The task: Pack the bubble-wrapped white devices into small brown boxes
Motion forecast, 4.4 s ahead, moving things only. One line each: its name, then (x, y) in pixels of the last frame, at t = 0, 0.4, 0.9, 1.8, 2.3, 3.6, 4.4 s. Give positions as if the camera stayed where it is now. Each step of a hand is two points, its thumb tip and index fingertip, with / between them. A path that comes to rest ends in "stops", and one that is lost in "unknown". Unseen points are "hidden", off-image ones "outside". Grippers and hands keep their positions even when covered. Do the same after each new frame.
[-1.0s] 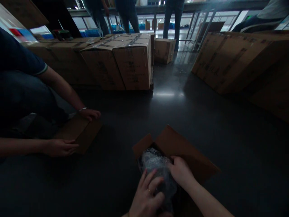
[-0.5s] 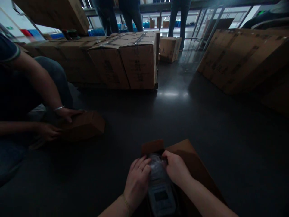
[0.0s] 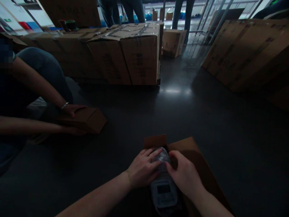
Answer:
bubble-wrapped white device: (163, 181) (157, 174) (159, 170) stops
slim dark hand tool: hidden hidden (183, 155) hidden hidden (194, 171) (171, 159)
left hand: (157, 171)/(161, 164) (148, 160)/(158, 154) (156, 158)/(166, 154) (153, 157)/(164, 152) (152, 157)/(164, 151) (150, 160)/(148, 159) (146, 161)/(151, 153)
right hand: (167, 160)/(166, 155) (167, 156)/(164, 155) (177, 146)/(174, 150) (168, 162)/(165, 167) (169, 161)/(167, 165) (176, 169)/(174, 165) (165, 157)/(164, 158)

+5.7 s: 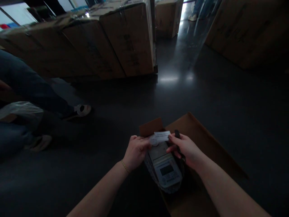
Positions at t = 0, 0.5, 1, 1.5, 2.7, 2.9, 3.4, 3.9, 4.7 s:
white printed label: (160, 137) (159, 151) stops
slim dark hand tool: (178, 137) (176, 150) (174, 151) (174, 151) (172, 151) (172, 149) (171, 148) (171, 146) (171, 145)
left hand: (148, 145)/(151, 148) (147, 153)/(154, 147) (147, 154)/(154, 147) (148, 155)/(154, 147) (150, 153)/(154, 148) (150, 153)/(155, 147) (151, 152)/(162, 139) (159, 146)/(162, 140) (155, 155)/(161, 141)
right hand: (169, 136)/(169, 138) (168, 147)/(168, 151) (167, 148)/(167, 152) (167, 148)/(168, 152) (167, 148)/(167, 152) (167, 148)/(168, 151) (168, 147)/(169, 151) (169, 146)/(170, 148) (170, 148)/(170, 148)

